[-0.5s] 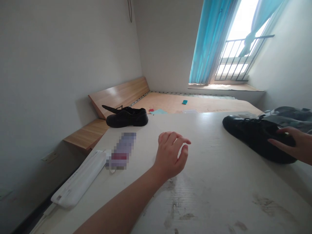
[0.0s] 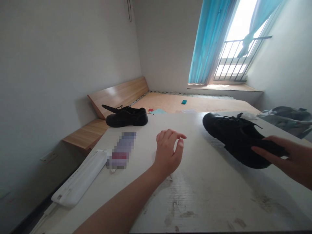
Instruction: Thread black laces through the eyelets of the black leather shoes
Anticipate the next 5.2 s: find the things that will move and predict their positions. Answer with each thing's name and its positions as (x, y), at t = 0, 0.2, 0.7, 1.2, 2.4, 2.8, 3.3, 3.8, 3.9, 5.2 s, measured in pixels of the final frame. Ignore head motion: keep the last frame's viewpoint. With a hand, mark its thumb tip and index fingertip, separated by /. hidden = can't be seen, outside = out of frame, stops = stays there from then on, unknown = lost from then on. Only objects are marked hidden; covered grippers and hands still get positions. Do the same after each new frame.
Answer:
black leather shoe: (213, 151) (208, 154) (191, 176) (192, 173) (200, 162) (207, 160) (220, 155) (209, 147) (209, 145) (208, 149)
black shoelace: (209, 127) (198, 130) (187, 143) (187, 142) (185, 143) (186, 143) (181, 139) (203, 130) (203, 130) (183, 144)
left hand: (180, 140)/(186, 140) (169, 133)/(175, 132) (171, 134)/(179, 139) (180, 149)/(183, 144) (184, 148)/(184, 150) (183, 141)/(183, 148) (174, 138)/(169, 141) (189, 147)/(188, 139) (188, 146)/(188, 137) (178, 140)/(180, 132)

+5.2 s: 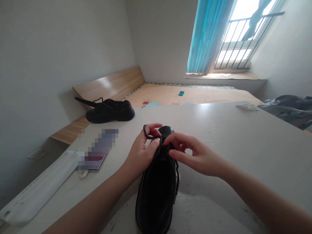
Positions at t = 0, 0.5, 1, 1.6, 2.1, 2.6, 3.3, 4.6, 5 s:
black leather shoe: (158, 181) (165, 182) stops
black shoelace: (162, 144) (167, 145) (171, 155) (170, 154) (169, 151) (169, 149) (171, 144) (174, 147) (182, 132)
left hand: (157, 139)/(162, 130) (160, 147)/(164, 146) (165, 148)/(164, 150) (162, 144)/(163, 148) (164, 138)/(164, 145) (165, 139)/(158, 151) (152, 143)/(164, 130) (160, 146)/(164, 148) (160, 145)/(161, 149)
right hand: (167, 153)/(165, 149) (169, 157)/(169, 152) (174, 146)/(169, 145) (173, 144)/(170, 146) (176, 148)/(170, 146) (174, 149)/(176, 150) (176, 143)/(176, 145) (175, 139)/(181, 149) (205, 106)/(217, 124)

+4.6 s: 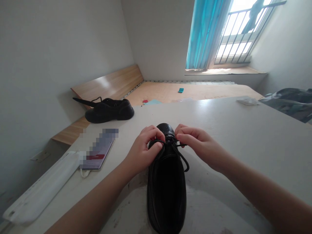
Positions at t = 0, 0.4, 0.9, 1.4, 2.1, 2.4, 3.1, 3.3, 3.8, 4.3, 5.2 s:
black shoelace: (175, 144) (182, 129) (175, 123) (165, 137) (174, 143) (174, 143) (173, 142) (172, 142) (168, 138) (163, 136) (167, 134)
left hand: (160, 143)/(164, 145) (160, 143)/(162, 146) (167, 140)/(168, 144) (146, 117)/(143, 138) (161, 139)/(161, 141) (164, 138)/(163, 142) (159, 133)/(159, 135) (160, 131)/(162, 133) (151, 135)/(159, 127) (131, 117)/(139, 117) (159, 132)/(161, 136)
right hand: (175, 135)/(182, 145) (205, 101)/(217, 119) (198, 113)/(187, 122) (200, 136)/(194, 149) (172, 138)/(171, 140) (172, 138)/(169, 140) (171, 136)/(169, 138) (170, 136)/(168, 138) (174, 135)/(173, 139) (175, 127)/(175, 140) (176, 149)/(188, 159)

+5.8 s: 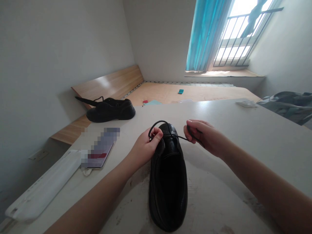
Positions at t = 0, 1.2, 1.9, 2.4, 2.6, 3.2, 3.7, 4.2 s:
black shoelace: (170, 134) (173, 127) (172, 128) (175, 114) (176, 111) (173, 127) (171, 135) (194, 134)
left hand: (163, 132)/(162, 139) (148, 129)/(151, 120) (161, 130)/(156, 141) (143, 113)/(141, 126) (136, 117)/(142, 121) (166, 142)/(177, 127) (179, 164)/(190, 135) (165, 158)/(178, 136)
right hand: (187, 119)/(196, 133) (196, 112)/(205, 123) (187, 121)/(189, 130) (210, 104)/(216, 116) (218, 100)/(220, 107) (185, 129)/(178, 114) (179, 135)/(174, 138) (191, 121)/(201, 131)

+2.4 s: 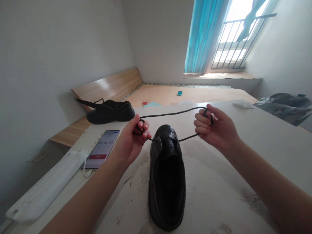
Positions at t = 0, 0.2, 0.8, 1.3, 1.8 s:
black shoelace: (173, 115) (174, 113) (172, 128) (170, 136) (192, 134)
left hand: (143, 115)/(141, 127) (136, 118)/(141, 122) (164, 142)/(176, 127) (178, 163)/(188, 135) (164, 158)/(177, 137)
right hand: (206, 106)/(213, 117) (214, 102)/(216, 108) (183, 129)/(176, 115) (177, 135)/(172, 139) (189, 122)/(199, 132)

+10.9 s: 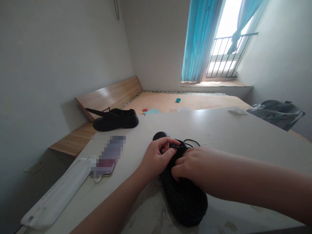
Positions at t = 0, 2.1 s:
right hand: (193, 177)/(184, 184) (201, 171)/(172, 153)

